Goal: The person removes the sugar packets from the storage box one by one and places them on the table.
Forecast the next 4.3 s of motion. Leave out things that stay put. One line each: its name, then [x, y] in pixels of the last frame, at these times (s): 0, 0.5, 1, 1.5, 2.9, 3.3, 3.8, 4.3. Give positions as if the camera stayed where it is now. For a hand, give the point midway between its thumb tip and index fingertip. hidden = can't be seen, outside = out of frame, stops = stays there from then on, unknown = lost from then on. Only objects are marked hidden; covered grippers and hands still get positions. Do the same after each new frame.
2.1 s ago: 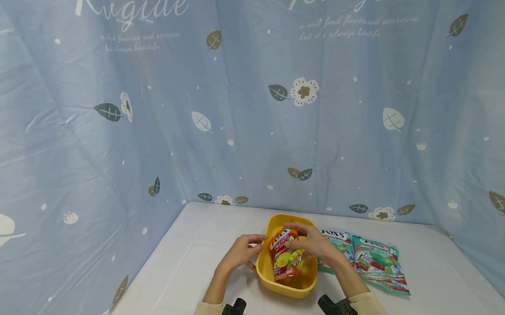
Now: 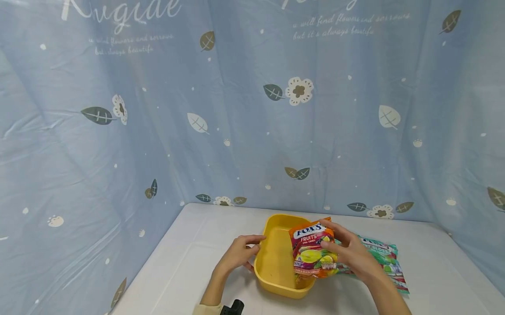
orange Fox's Fruits candy bag: [314, 250] [326, 252] [336, 255] [348, 256] [340, 287] [342, 294] [342, 296] [341, 299]
right hand: [321, 231] [335, 233] [346, 235] [358, 236] [347, 268] [349, 275] [353, 281] [352, 291]

